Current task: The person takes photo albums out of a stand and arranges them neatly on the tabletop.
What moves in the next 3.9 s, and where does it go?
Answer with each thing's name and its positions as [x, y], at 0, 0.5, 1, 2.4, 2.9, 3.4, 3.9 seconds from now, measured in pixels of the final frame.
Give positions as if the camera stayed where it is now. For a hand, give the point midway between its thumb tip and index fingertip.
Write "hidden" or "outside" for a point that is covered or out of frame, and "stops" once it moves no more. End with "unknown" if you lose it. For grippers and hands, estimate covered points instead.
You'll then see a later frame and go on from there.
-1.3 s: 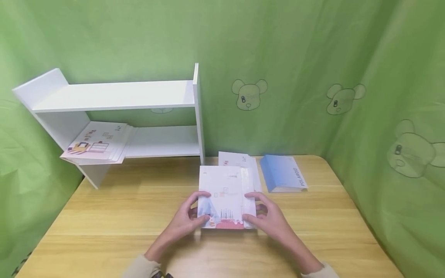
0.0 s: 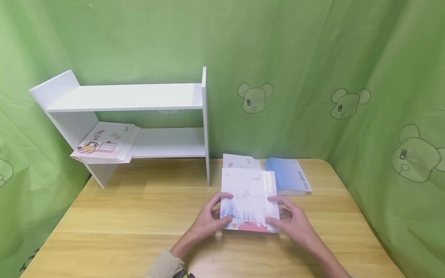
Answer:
photo album stack with blue and red illustrated cover: [249, 200] [259, 202] [266, 203] [285, 210] [294, 211] [302, 214] [308, 217]
left hand: [242, 207] [251, 209] [258, 209] [275, 214] [283, 216] [289, 219] [295, 223]
right hand: [277, 207] [287, 209] [295, 210] [316, 216] [326, 217] [334, 220] [338, 223]

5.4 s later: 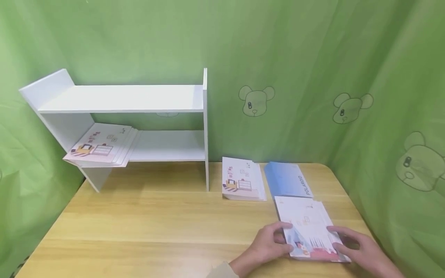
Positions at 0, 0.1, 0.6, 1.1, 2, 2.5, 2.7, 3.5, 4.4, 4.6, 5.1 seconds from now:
left hand: [302, 235] [303, 235] [304, 236] [302, 236] [288, 231] [277, 226] [271, 221] [252, 213] [232, 202] [226, 198] [212, 191]
right hand: [339, 234] [340, 234] [338, 235] [338, 234] [328, 217] [320, 212] [318, 211] [299, 203] [283, 198] [278, 195] [266, 193]

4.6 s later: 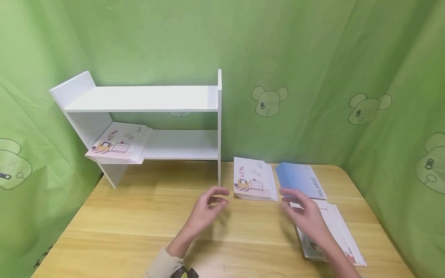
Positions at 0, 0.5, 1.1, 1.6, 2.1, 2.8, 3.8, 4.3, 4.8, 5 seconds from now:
left hand: [238, 196] [225, 189] [210, 180] [202, 177] [186, 170] [169, 166] [150, 173] [139, 174] [130, 173] [127, 172]
right hand: [291, 196] [279, 193] [266, 190] [252, 185] [244, 182] [232, 180] [208, 177] [198, 176] [190, 173] [186, 172]

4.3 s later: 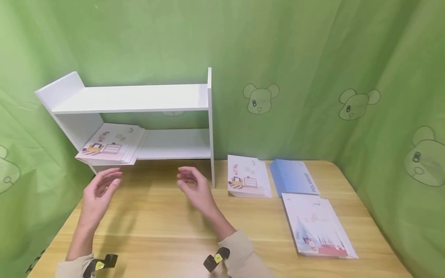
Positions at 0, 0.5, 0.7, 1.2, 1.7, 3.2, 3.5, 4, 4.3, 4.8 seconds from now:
left hand: [131, 175] [121, 174] [119, 173] [109, 170] [100, 164] [102, 156] [104, 154] [103, 156] [102, 159] [103, 166]
right hand: [190, 176] [182, 172] [178, 172] [172, 170] [162, 170] [146, 158] [145, 160] [145, 163] [145, 165] [148, 170]

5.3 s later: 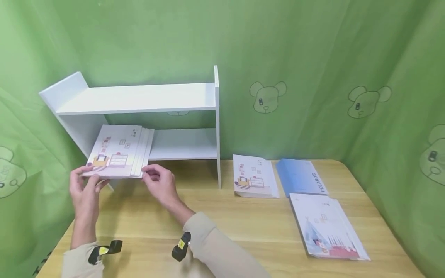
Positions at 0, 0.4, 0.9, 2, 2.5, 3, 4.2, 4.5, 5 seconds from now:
photo album stack with armchair and dresser cover: [120, 151] [121, 155] [123, 159] [128, 165] [134, 167] [142, 168] [156, 170] [159, 170] [165, 171]
left hand: [109, 171] [109, 174] [112, 177] [118, 178] [124, 179] [133, 179] [146, 182] [149, 184] [156, 185]
right hand: [155, 172] [153, 170] [154, 171] [162, 175] [167, 177] [175, 178] [189, 181] [193, 182] [199, 184]

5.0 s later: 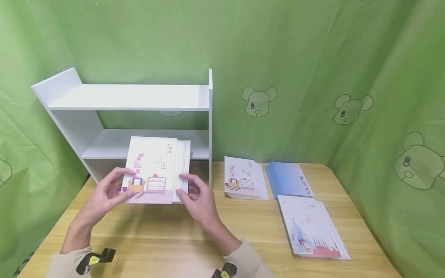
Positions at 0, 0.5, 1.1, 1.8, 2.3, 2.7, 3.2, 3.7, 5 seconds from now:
photo album stack with armchair and dresser cover: [156, 170] [161, 172] [165, 172] [173, 174] [178, 175] [184, 176] [191, 177] [195, 179] [207, 185]
left hand: [146, 183] [150, 185] [155, 187] [162, 188] [168, 188] [174, 189] [181, 191] [185, 192] [198, 198]
right hand: [190, 183] [195, 185] [200, 186] [207, 188] [213, 189] [218, 190] [225, 192] [229, 193] [241, 199]

